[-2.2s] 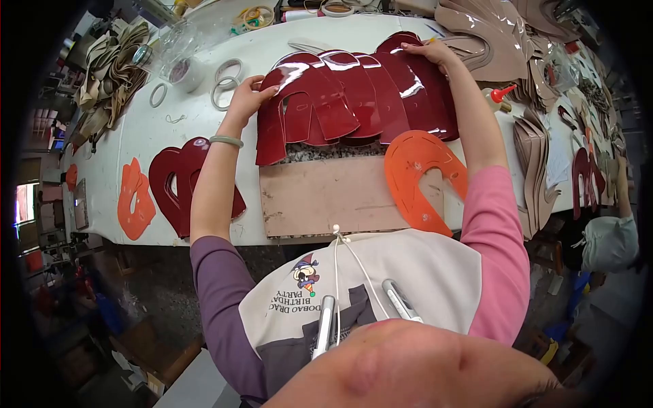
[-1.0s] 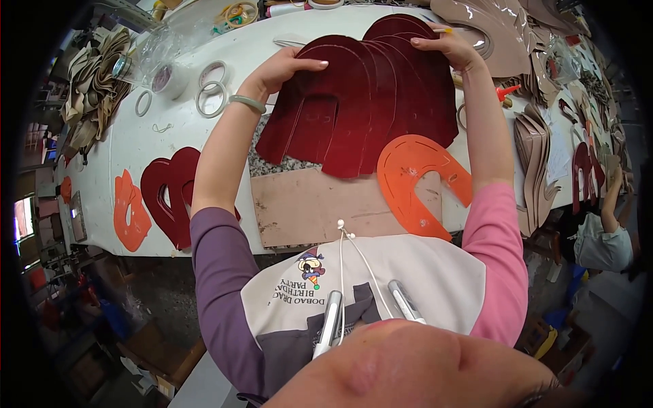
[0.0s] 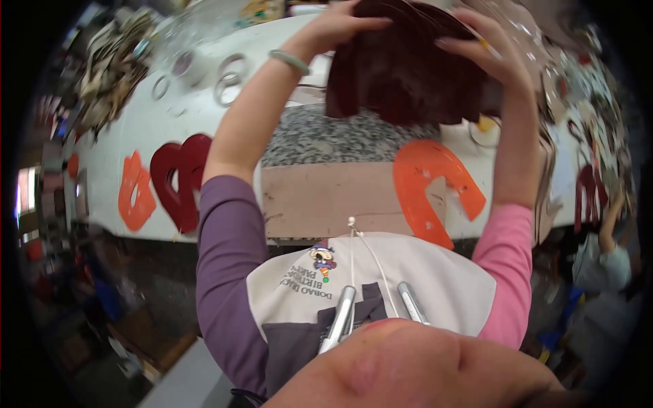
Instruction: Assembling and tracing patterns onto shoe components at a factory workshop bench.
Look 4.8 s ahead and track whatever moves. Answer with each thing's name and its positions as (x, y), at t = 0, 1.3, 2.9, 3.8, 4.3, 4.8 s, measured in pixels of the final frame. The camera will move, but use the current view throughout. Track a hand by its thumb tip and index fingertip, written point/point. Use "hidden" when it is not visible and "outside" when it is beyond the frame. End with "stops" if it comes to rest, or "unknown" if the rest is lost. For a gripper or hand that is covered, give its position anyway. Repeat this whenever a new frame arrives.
orange U-shaped template: (430, 163) (416, 164) (432, 49) (285, 124) (281, 123) (278, 124)
white and yellow marking pen: (485, 44) (440, 167) (457, 30) (333, 116) (320, 120) (335, 97)
glossy dark red U-shaped shoe upper: (197, 151) (197, 151) (292, 123) hidden hidden hidden
left hand: (386, 22)/(388, 19) (383, 90)/(392, 67) (268, 145)/(268, 138) (264, 142)/(261, 128) (293, 199)/(271, 160) (294, 199)/(270, 162)
right hand: (451, 47)/(445, 25) (424, 173)/(432, 142) (436, 26)/(435, 16) (313, 120)/(314, 106) (308, 117)/(309, 104) (308, 96)/(308, 86)

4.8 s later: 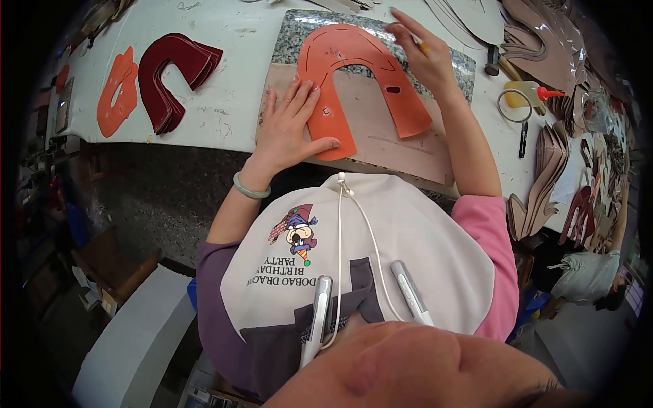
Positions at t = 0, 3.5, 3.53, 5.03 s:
orange U-shaped template: (345, 49) (333, 27) (336, 34) (320, 40)
white and yellow marking pen: (420, 45) (396, 28) (389, 36) (331, 68)
left hand: (333, 139)/(319, 89) (279, 60)/(266, 43) (283, 66)/(271, 46) (318, 125)/(301, 75)
right hand: (389, 31)/(393, 21) (376, 23)/(382, 12) (369, 27)/(375, 16) (315, 80)/(316, 78)

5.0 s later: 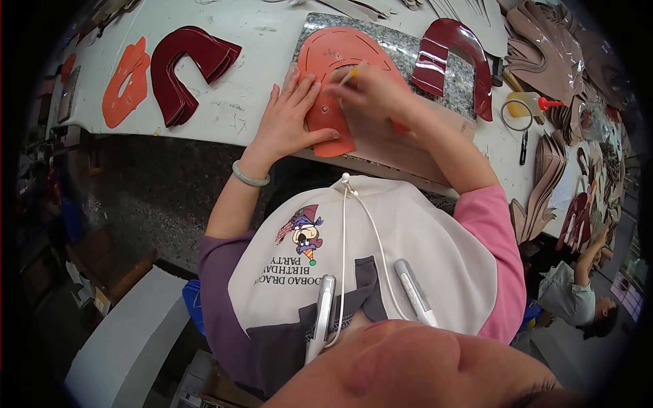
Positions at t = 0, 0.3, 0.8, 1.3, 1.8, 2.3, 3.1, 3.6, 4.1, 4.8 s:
orange U-shaped template: (340, 49) (344, 48) (344, 47) (347, 49) (422, 5) (481, 17) (341, 47) (343, 49) (333, 50) (337, 50)
white and yellow marking pen: (349, 76) (337, 97) (407, 72) (440, 50) (473, 31) (438, 42) (384, 64) (384, 65) (360, 40) (390, 54)
glossy dark red U-shaped shoe upper: hidden hidden hidden hidden (441, 62) (431, 30) stops
glossy dark red U-shaped shoe upper: (180, 42) (180, 42) (180, 42) (180, 42) (181, 43) outside hidden hidden hidden hidden
left hand: (332, 133)/(319, 82) (332, 131)/(320, 82) (332, 131)/(318, 81) (299, 101)/(279, 59) (168, 78)/(153, 86) (180, 57)/(175, 45) (311, 118)/(312, 77) (313, 125)/(315, 81) stops
right hand: (333, 87)/(334, 86) (327, 109)/(331, 103) (390, 80)/(393, 83) (388, 55)/(393, 45) (435, 27)/(444, 25) (521, 39)/(521, 34) (371, 54)/(375, 41) (376, 51)/(381, 39) (340, 54)/(345, 54) (354, 70)/(353, 66)

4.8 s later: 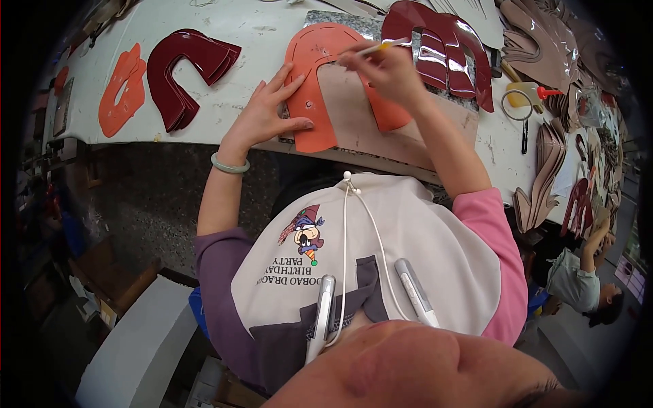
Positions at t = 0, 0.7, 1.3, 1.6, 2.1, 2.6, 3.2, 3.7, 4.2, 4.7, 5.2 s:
orange U-shaped template: (326, 46) (329, 44) (322, 47) (331, 46) (335, 44) (335, 44) (335, 45) (417, 1) (511, 30) (528, 26) (529, 25)
white and yellow marking pen: (380, 47) (390, 40) (348, 38) (326, 79) (317, 89) (391, 67) hidden hidden hidden hidden hidden
glossy dark red U-shaped shoe upper: (178, 45) (178, 45) (178, 45) (178, 45) (178, 45) (178, 45) (178, 45) (183, 40) (187, 46) (188, 60) (181, 79)
right hand: (345, 64)/(343, 61) (352, 54)/(351, 55) (331, 53)/(333, 53) (315, 95)/(314, 94) (311, 102)/(314, 100) (377, 78)/(378, 80) (363, 54)/(379, 38) (434, 21)/(446, 20) (524, 64)/(528, 58) (553, 76)/(551, 73) (546, 72)/(547, 66)

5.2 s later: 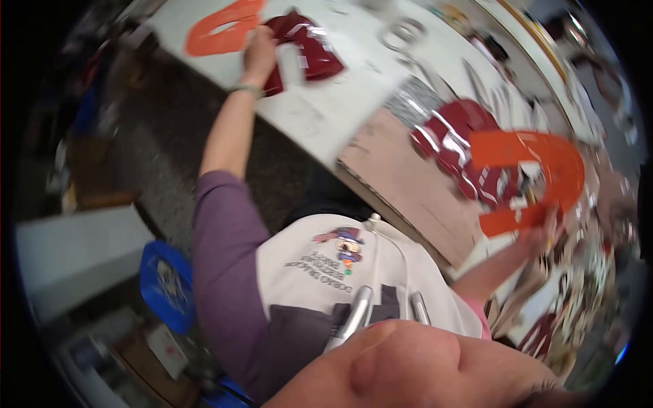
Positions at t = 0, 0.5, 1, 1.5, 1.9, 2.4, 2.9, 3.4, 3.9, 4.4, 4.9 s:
orange U-shaped template: (563, 173) (572, 185) (433, 122) (431, 124) (431, 125) (430, 124) (432, 126) (427, 123) (430, 124) (476, 134) (549, 173)
white and yellow marking pen: hidden hidden (461, 145) (457, 147) (427, 160) (469, 173) (462, 180) (454, 129) hidden hidden hidden
glossy dark red U-shaped shoe upper: (293, 29) (456, 94) hidden hidden hidden hidden hidden hidden hidden (454, 148) (490, 135)
glossy dark red U-shaped shoe upper: hidden (334, 30) (334, 30) (334, 30) (334, 30) (334, 30) (334, 30) (334, 30) (334, 30) (320, 33) (378, 18)
left hand: (275, 39)/(273, 30) (406, 93)/(409, 87) (391, 172)/(402, 138) unknown
right hand: (555, 213)/(558, 210) (567, 218)/(570, 207) (450, 137)/(459, 126) (450, 137)/(459, 126) (409, 162)/(408, 159) (446, 169)/(444, 167) (452, 176)/(453, 176) (438, 129)/(437, 134) (445, 131)/(455, 133) (487, 155)/(498, 149) (564, 203)/(567, 198)

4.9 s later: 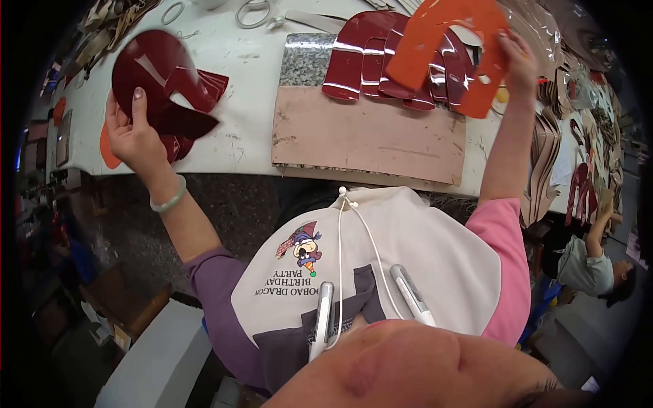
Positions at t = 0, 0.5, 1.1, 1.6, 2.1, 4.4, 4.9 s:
orange U-shaped template: (461, 15) (317, 46) (307, 73) (299, 76) (308, 73) (330, 23) (462, 36)
white and yellow marking pen: hidden (389, 39) (349, 65) (330, 64) (320, 116) (382, 20) hidden
glossy dark red U-shaped shoe upper: (153, 63) (361, 98) hidden hidden hidden (327, 50) (345, 35)
glossy dark red U-shaped shoe upper: hidden (166, 85) (166, 85) (166, 85) (166, 85) (163, 86) (191, 38)
left hand: (148, 95)/(137, 91) (267, 98)/(255, 84) (315, 153)/(294, 110) (317, 155)/(294, 110) (314, 153)/(295, 110) (161, 112)/(148, 121) (173, 91)/(166, 77)
right hand: (500, 32)/(499, 26) (375, 45)/(372, 34) (334, 67)/(332, 52) (311, 77)/(310, 73) (309, 134)/(311, 130) (350, 35)/(359, 23) (491, 9)/(489, 5)

